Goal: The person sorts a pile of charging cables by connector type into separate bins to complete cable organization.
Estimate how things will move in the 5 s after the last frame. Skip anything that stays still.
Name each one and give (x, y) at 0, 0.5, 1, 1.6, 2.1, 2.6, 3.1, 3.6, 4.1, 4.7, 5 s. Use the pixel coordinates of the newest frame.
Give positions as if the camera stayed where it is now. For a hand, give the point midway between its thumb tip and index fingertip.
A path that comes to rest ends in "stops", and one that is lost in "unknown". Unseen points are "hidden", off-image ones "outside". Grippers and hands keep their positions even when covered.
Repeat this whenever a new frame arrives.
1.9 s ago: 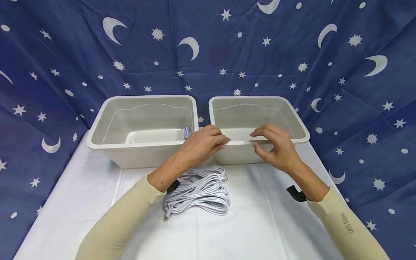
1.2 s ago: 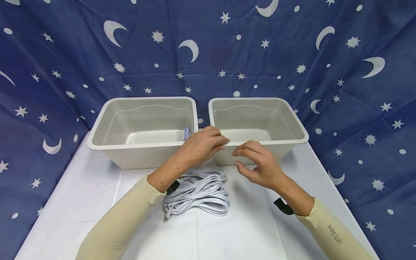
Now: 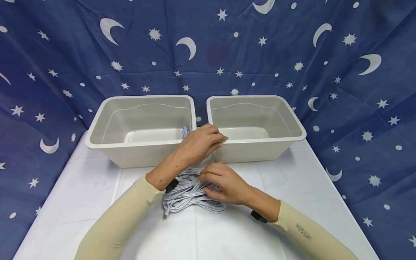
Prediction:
coiled white charging cable: (193, 191) (192, 190) (193, 190) (193, 190) (193, 190) (195, 192) (201, 191) (215, 183) (226, 169) (237, 154) (241, 148)
right hand: (200, 185) (194, 192) (192, 194) (190, 194) (192, 195) (196, 197) (204, 193) (219, 182) (230, 170) (241, 153) (247, 147)

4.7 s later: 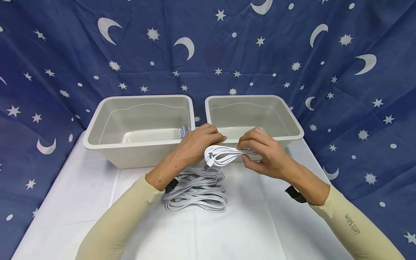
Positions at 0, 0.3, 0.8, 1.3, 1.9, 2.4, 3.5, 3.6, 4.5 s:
coiled white charging cable: (236, 153) (240, 147) (248, 134) (250, 131) hidden hidden hidden hidden hidden
right hand: (240, 152) (245, 146) (253, 135) (255, 130) (256, 134) (247, 142) (220, 168) (216, 170) (197, 181)

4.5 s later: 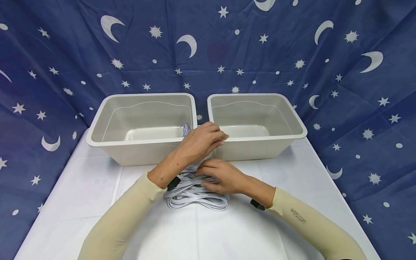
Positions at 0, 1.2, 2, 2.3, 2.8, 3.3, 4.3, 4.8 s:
coiled white charging cable: (196, 188) (196, 186) (197, 186) (200, 185) (207, 182) (214, 176) (237, 152) (247, 135)
right hand: (199, 179) (193, 183) (199, 186) (204, 186) (211, 183) (219, 177) (241, 151) (252, 134)

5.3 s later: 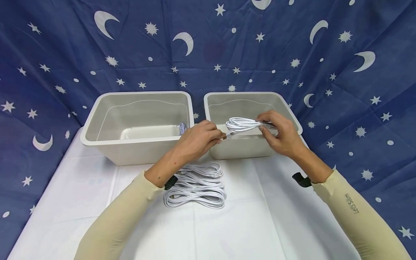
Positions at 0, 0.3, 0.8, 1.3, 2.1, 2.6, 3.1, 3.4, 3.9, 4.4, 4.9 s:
right hand: (258, 124) (261, 122) (261, 124) (254, 132) (240, 145) (224, 160) (212, 166) (205, 166) (199, 166) (195, 168) (192, 168)

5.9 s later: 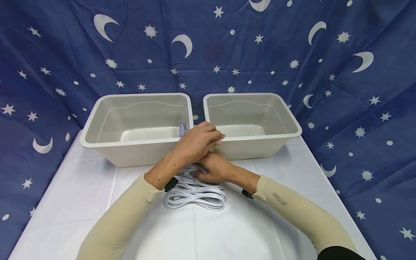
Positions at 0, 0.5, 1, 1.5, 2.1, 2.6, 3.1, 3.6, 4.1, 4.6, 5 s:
coiled white charging cable: (198, 170) (202, 171) (205, 170) (210, 167) (222, 162) (229, 151) (237, 137) (246, 127) (249, 130) hidden hidden
right hand: (195, 168) (199, 170) (205, 170) (211, 167) (225, 160) (231, 149) (240, 137) (249, 127) (253, 129) (249, 132) (244, 135)

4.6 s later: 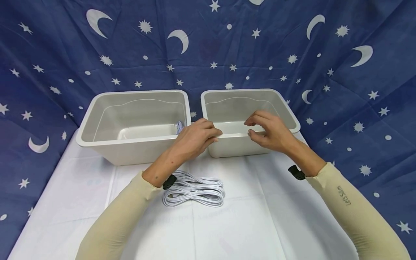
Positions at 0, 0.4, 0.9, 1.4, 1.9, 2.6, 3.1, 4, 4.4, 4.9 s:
coiled white charging cable: (194, 183) (194, 183) (194, 183) (194, 183) (194, 183) (194, 181) (194, 180) (194, 178) (195, 177) (199, 174)
right hand: (247, 128) (242, 133) (232, 144) (219, 159) (202, 170) (190, 178) (191, 179) (193, 177) (193, 176) (197, 174)

